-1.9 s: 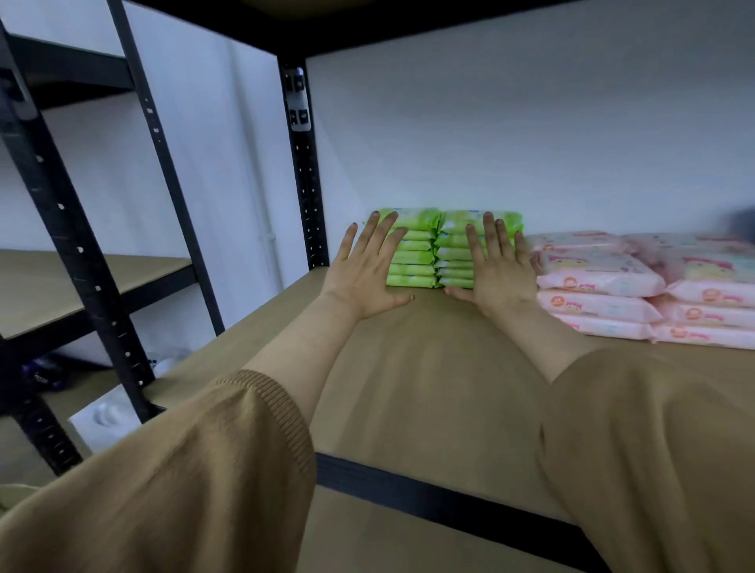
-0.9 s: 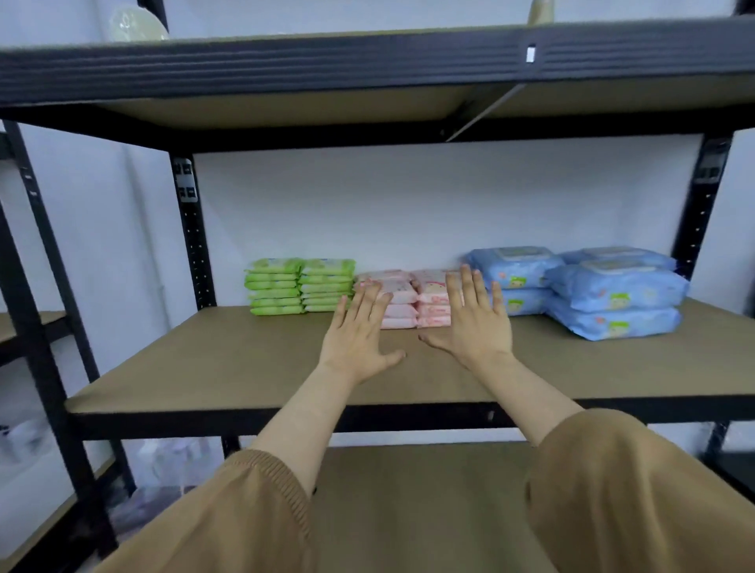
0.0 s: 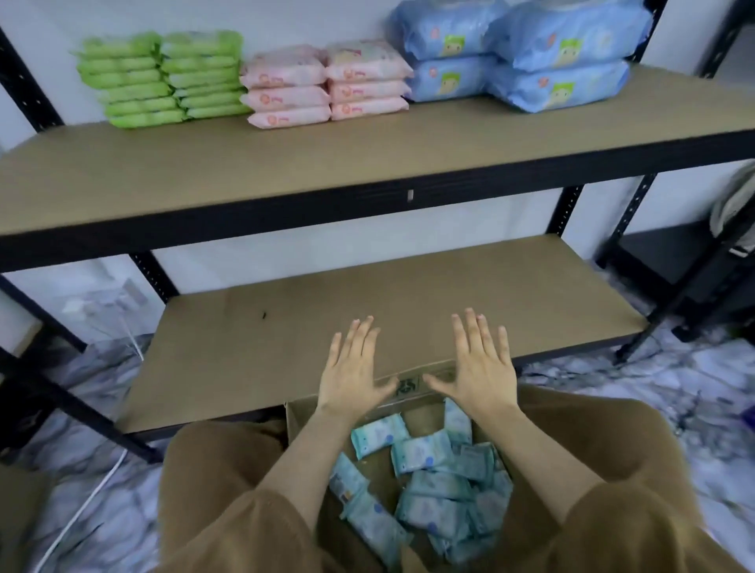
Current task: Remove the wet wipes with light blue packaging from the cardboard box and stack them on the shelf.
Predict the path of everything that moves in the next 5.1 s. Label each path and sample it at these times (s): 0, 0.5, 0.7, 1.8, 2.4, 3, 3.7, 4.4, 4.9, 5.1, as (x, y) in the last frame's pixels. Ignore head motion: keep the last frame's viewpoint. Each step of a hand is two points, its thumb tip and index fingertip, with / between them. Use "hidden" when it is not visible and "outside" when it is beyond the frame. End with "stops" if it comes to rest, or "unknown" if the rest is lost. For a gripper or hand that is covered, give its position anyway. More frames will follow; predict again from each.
light blue wet wipes pack: (379, 435) (379, 435) (379, 435) (378, 442) (357, 373) (299, 160) (282, 161) (286, 154) stops
light blue wet wipes pack: (422, 451) (422, 451) (422, 451) (429, 455) (438, 370) (421, 149) (392, 149) (392, 142) stops
left hand: (399, 368)/(376, 315) (398, 439)/(383, 394) (399, 451)/(384, 410) (380, 456)/(369, 424) (366, 385)/(354, 343) (307, 195)/(294, 115) (297, 172)/(295, 156) (364, 179)/(344, 105) (462, 330)/(445, 264) (455, 382)/(440, 324)
right hand: (417, 375)/(458, 308) (423, 446)/(449, 400) (426, 460)/(451, 419) (442, 500)/(441, 461) (448, 420)/(460, 368) (425, 179)/(441, 116) (388, 164)/(386, 142) (392, 178)/(421, 99) (447, 318)/(486, 252) (449, 373)/(488, 328)

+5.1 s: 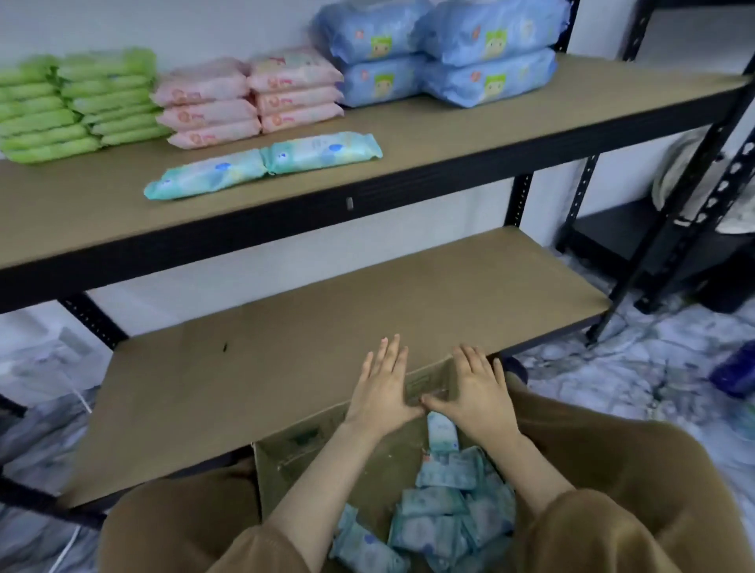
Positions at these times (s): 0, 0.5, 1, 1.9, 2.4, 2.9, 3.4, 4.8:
light blue wet wipes pack: (442, 432) (442, 432) (442, 432) (417, 451) (407, 455) (371, 433) (305, 352) (210, 155)
light blue wet wipes pack: (448, 471) (448, 471) (448, 471) (452, 479) (444, 479) (433, 437) (400, 329) (319, 136)
left hand: (427, 396)/(405, 336) (427, 497)/(411, 449) (437, 467)/(422, 442) (430, 469)/(415, 433) (413, 479)/(402, 437) (371, 454)/(361, 411) (310, 375)/(293, 316) (218, 183)/(237, 147)
right hand: (419, 387)/(454, 334) (445, 502)/(469, 471) (459, 494)/(473, 462) (439, 493)/(469, 479) (446, 502)/(464, 475) (430, 487)/(447, 440) (411, 373)/(426, 315) (327, 170)/(317, 145)

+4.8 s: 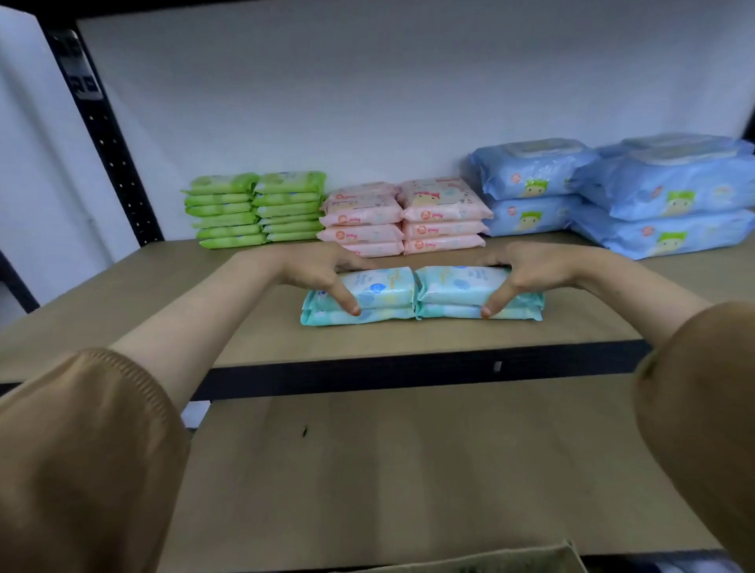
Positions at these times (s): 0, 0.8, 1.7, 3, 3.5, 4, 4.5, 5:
light blue wet wipes pack: outside outside outside outside outside outside (443, 517) (381, 313)
light blue wet wipes pack: outside outside outside outside outside outside (557, 522) (535, 302)
left hand: (366, 320)/(385, 278) (430, 392)/(424, 317) outside outside outside outside/(445, 572) (461, 566)/(439, 481) (398, 352)/(384, 277)
right hand: (474, 320)/(462, 285) (489, 425)/(497, 332) outside outside outside outside outside/(584, 518) (535, 347)/(550, 277)

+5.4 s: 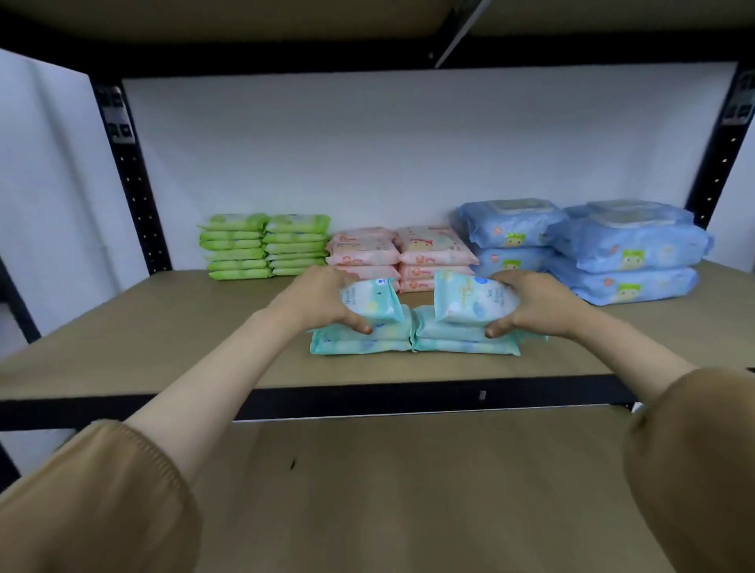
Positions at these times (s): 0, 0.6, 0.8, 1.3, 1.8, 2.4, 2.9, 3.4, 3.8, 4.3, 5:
light blue wet wipes pack: (481, 299) (465, 308) (466, 308) (466, 307) (469, 314) stops
left hand: (373, 330)/(359, 301) (379, 327)/(379, 297) (383, 327)/(385, 288) (383, 328)/(383, 278) (402, 324)/(389, 254) (464, 444)/(448, 339) outside/(483, 533) outside outside outside outside
right hand: (483, 333)/(483, 282) (461, 332)/(452, 302) (462, 331)/(454, 306) (459, 334)/(456, 272) (463, 333)/(478, 250) (493, 463)/(512, 351) outside/(528, 554) outside outside outside outside

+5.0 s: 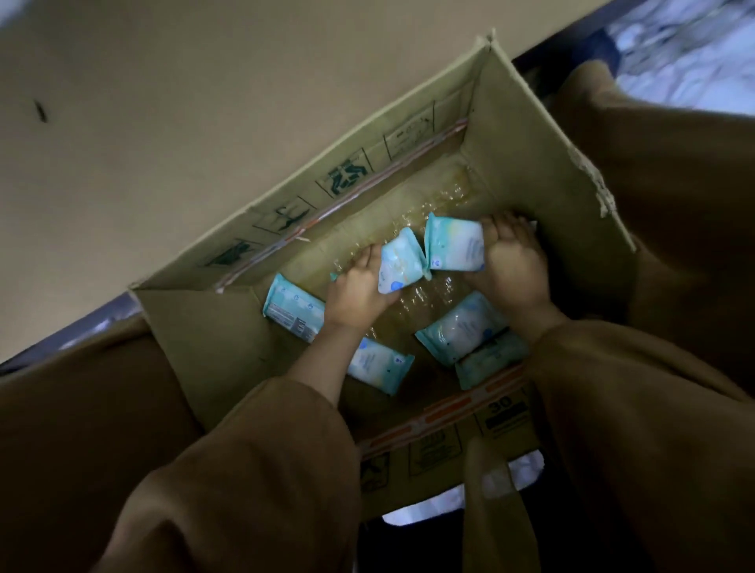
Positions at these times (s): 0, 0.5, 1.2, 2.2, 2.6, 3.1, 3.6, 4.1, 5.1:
light blue wet wipes pack: (389, 265) (301, 251) hidden hidden hidden hidden hidden hidden hidden
light blue wet wipes pack: (468, 245) (453, 168) hidden hidden hidden hidden hidden hidden hidden
left hand: (400, 285)/(376, 235) (326, 269)/(272, 180) unknown
right hand: (477, 296)/(491, 242) (449, 222)/(494, 120) unknown

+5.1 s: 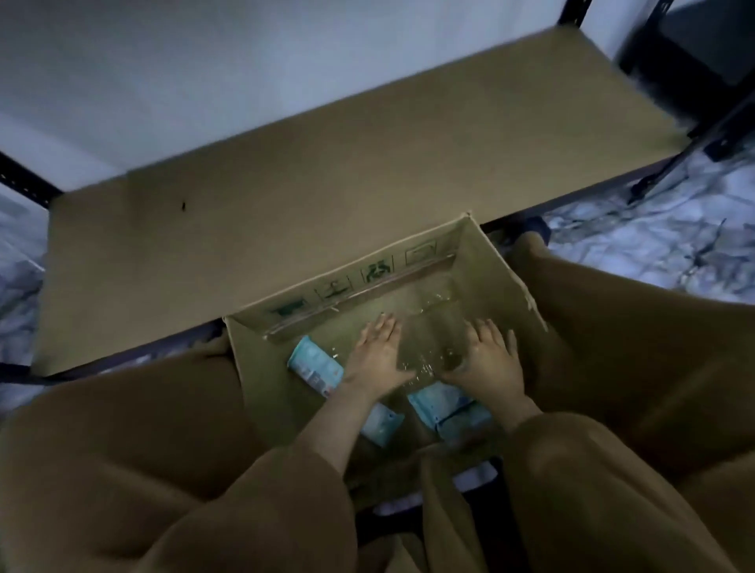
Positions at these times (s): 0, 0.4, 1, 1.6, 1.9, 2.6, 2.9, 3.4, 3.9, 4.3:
light blue wet wipes pack: (439, 403) (439, 403) (436, 383) (407, 348) (398, 347) (363, 310) (339, 290) (155, 44) hidden hidden
light blue wet wipes pack: (465, 423) (465, 423) (472, 401) (456, 358) (451, 366) (448, 317) (440, 276) outside hidden hidden
left hand: (418, 364)/(400, 308) (435, 394)/(420, 350) (423, 371)/(418, 365) (424, 366)/(388, 323) (406, 355)/(388, 322) (369, 323)/(350, 278) (345, 311)/(326, 255) (159, 112)/outside unknown
right hand: (433, 363)/(464, 311) (442, 391)/(469, 351) (483, 379)/(489, 374) (463, 362)/(469, 323) (459, 359)/(445, 331) (459, 364)/(463, 319) (436, 350)/(454, 286) (410, 5)/outside unknown

